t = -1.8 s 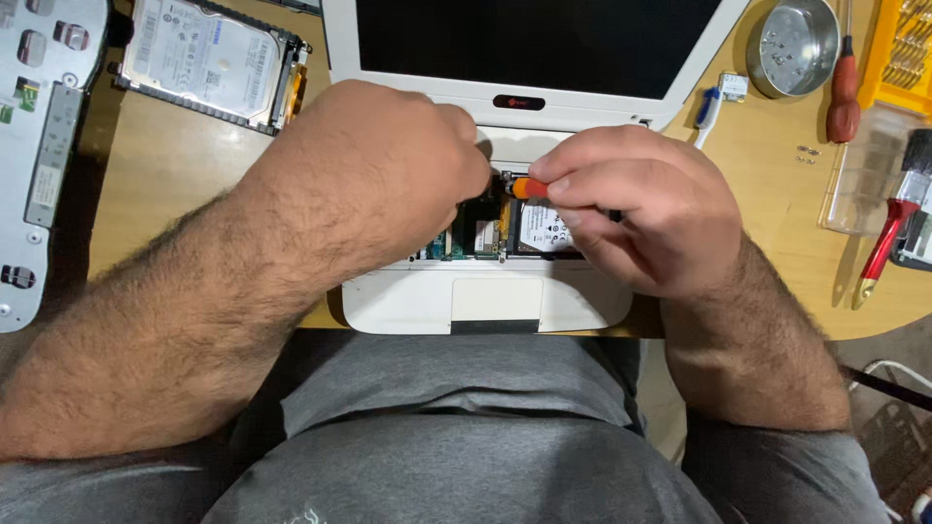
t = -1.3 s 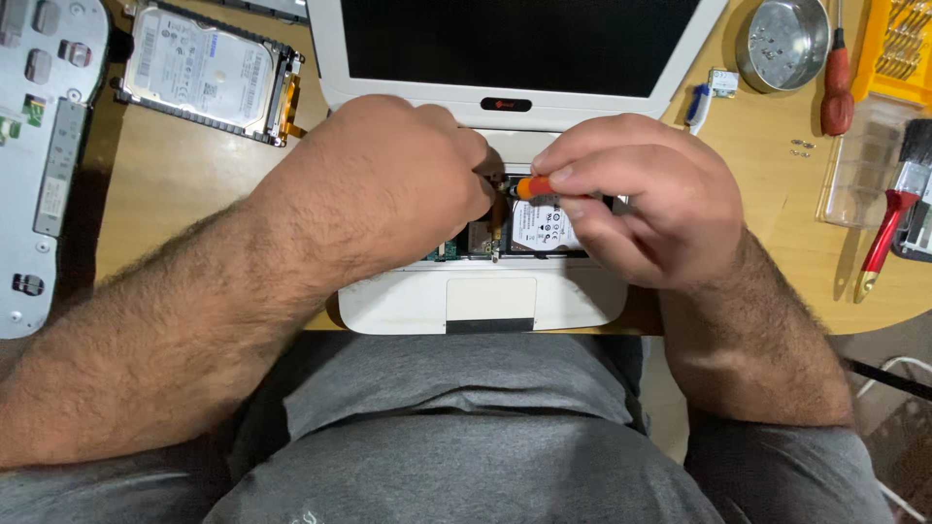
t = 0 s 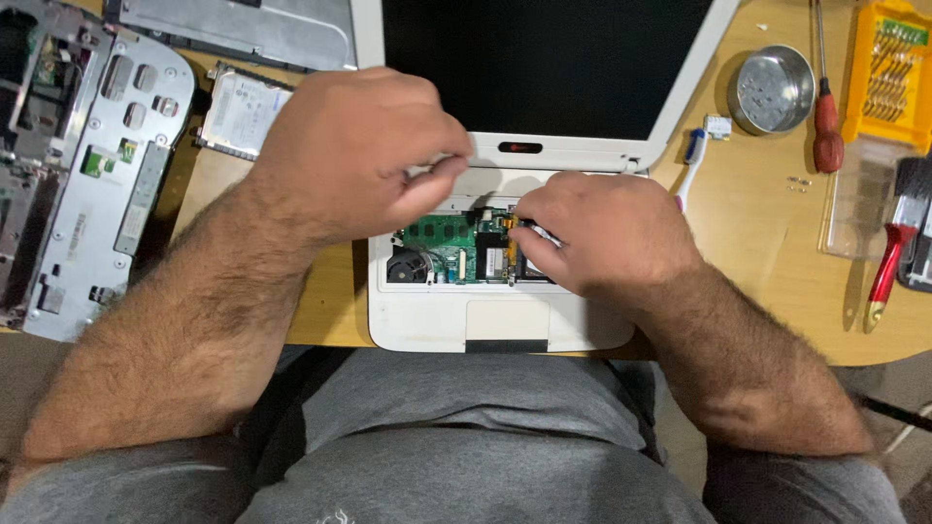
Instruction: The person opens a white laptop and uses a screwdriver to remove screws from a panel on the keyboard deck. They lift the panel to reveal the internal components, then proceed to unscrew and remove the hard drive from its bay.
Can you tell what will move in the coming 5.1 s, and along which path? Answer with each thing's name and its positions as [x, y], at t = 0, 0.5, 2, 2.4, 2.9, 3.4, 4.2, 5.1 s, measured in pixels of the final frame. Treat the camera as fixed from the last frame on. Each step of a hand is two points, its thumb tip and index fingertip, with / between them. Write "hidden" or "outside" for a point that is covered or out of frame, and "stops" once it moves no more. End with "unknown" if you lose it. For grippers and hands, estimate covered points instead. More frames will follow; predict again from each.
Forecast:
small red and orange precision screwdriver: [542, 233] [540, 232] [529, 265] [535, 266] [533, 267] [529, 264] [535, 270] [543, 264]
left hand: [457, 155]/[456, 159] [463, 216]/[443, 223] [449, 220]/[441, 224] [451, 225]/[446, 223] [446, 223]/[441, 225] stops
right hand: [519, 235]/[530, 219] [524, 227]/[549, 230] [548, 291]/[542, 268] [551, 291]/[539, 267] [545, 295]/[544, 273] [570, 279]/[548, 275] [561, 319]/[567, 270] [585, 273]/[569, 283]

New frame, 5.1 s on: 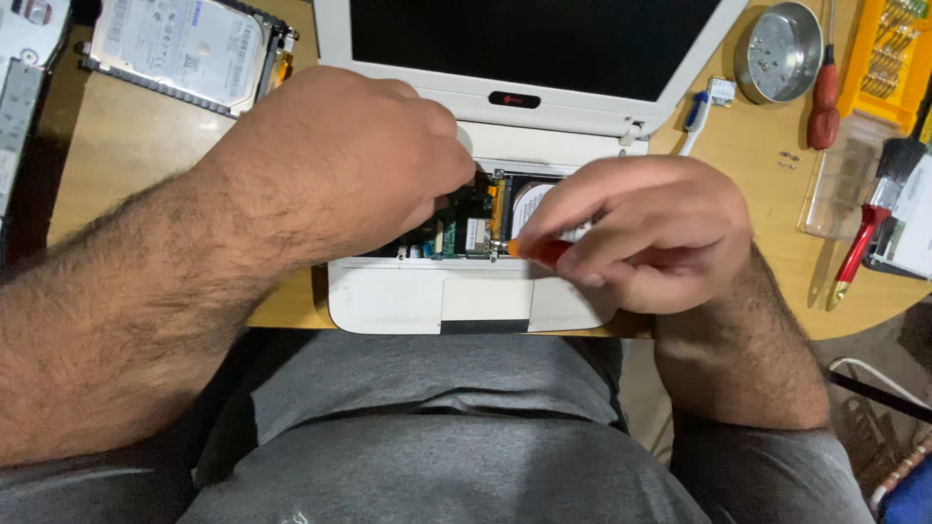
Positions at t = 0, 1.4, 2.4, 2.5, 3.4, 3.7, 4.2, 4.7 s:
left hand: [418, 186]/[416, 189] [512, 246]/[516, 263] [527, 279]/[515, 271] [520, 279]/[503, 265] [532, 267]/[499, 249] [535, 286]/[504, 268] [533, 274]/[505, 248] [525, 279]/[502, 239]
right hand: [590, 264]/[569, 273] [591, 217]/[531, 273] [576, 289]/[543, 299] [578, 286]/[538, 298] [536, 316]/[534, 291] [565, 278]/[532, 297] [539, 310]/[530, 294] [549, 288]/[534, 274]

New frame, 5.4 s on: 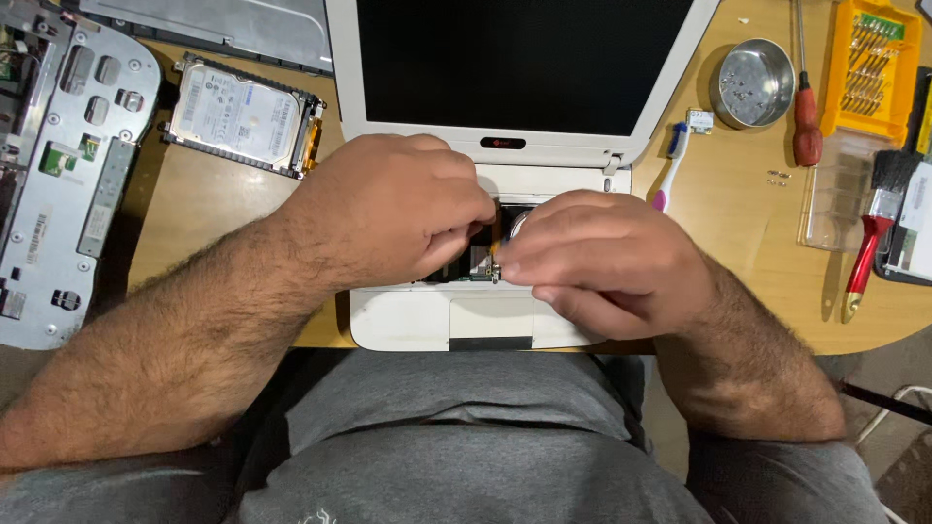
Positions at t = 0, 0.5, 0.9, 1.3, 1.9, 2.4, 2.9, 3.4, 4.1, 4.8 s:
small red and orange precision screwdriver: [501, 266] [497, 272] [516, 264] [535, 257] [564, 245] [635, 235] [647, 228] [635, 233] [653, 233] [666, 242]
hard drive with red writing on its white label: [521, 226] [521, 226] [521, 226] [521, 226] [521, 226] [521, 226] [521, 226] [566, 242] [574, 243] [590, 257]
left hand: [465, 222]/[481, 224] [466, 243]/[451, 234] [464, 248]/[453, 242] [463, 258]/[454, 245] [510, 281]/[510, 243] [498, 241]/[510, 240] [490, 214]/[511, 216] [478, 204]/[487, 222] [481, 194]/[490, 217] [493, 214]/[501, 233]
right hand: [537, 288]/[514, 280] [520, 318]/[498, 278] [521, 277]/[496, 277] [532, 269]/[499, 268] [590, 253]/[581, 238] [664, 227]/[657, 225] [631, 242]/[593, 229] [624, 244]/[604, 251] [636, 243]/[617, 250] [647, 257]/[639, 267]

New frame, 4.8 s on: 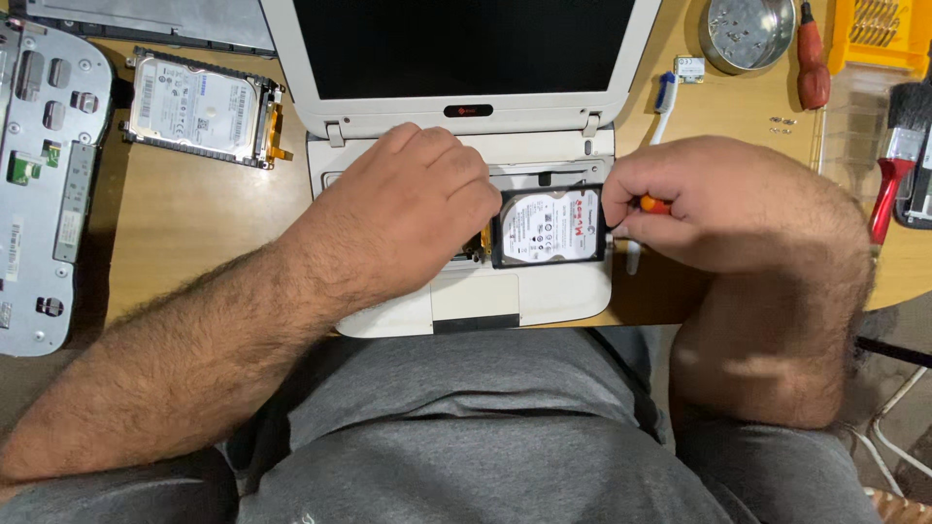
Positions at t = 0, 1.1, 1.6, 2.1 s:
small red and orange precision screwdriver: [655, 205] hidden hidden [887, 328]
hard drive with red writing on its white label: [550, 226] [554, 249] [624, 257] [844, 282]
left hand: [464, 189]/[474, 209] [471, 224]/[485, 232] [489, 259]/[518, 177] [477, 252]/[507, 191]
right hand: [636, 222]/[629, 233] [566, 294]/[568, 208] [609, 296]/[624, 228] [800, 317]/[852, 295]

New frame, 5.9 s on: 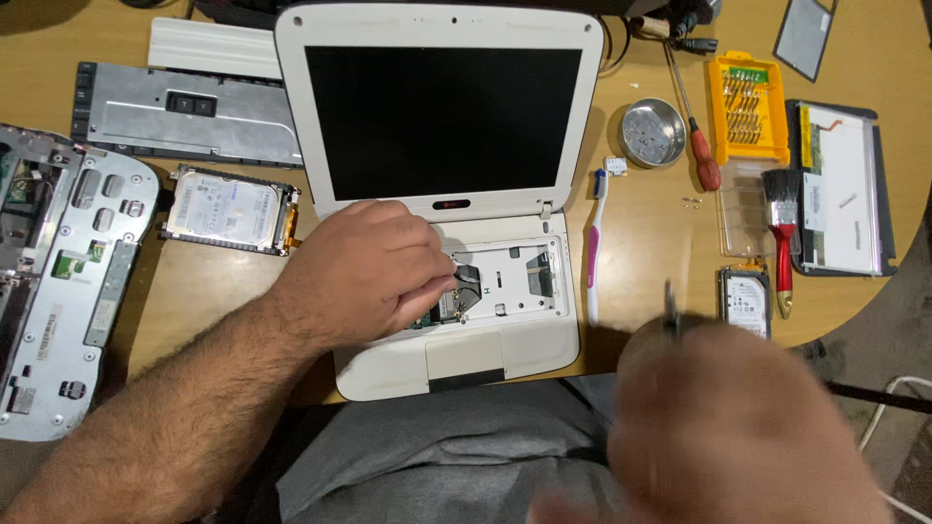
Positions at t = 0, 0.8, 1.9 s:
small red and orange precision screwdriver: hidden [548, 220] [481, 274]
left hand: [451, 280]/[445, 272] [317, 148]/[329, 140] [393, 262]/[409, 252]

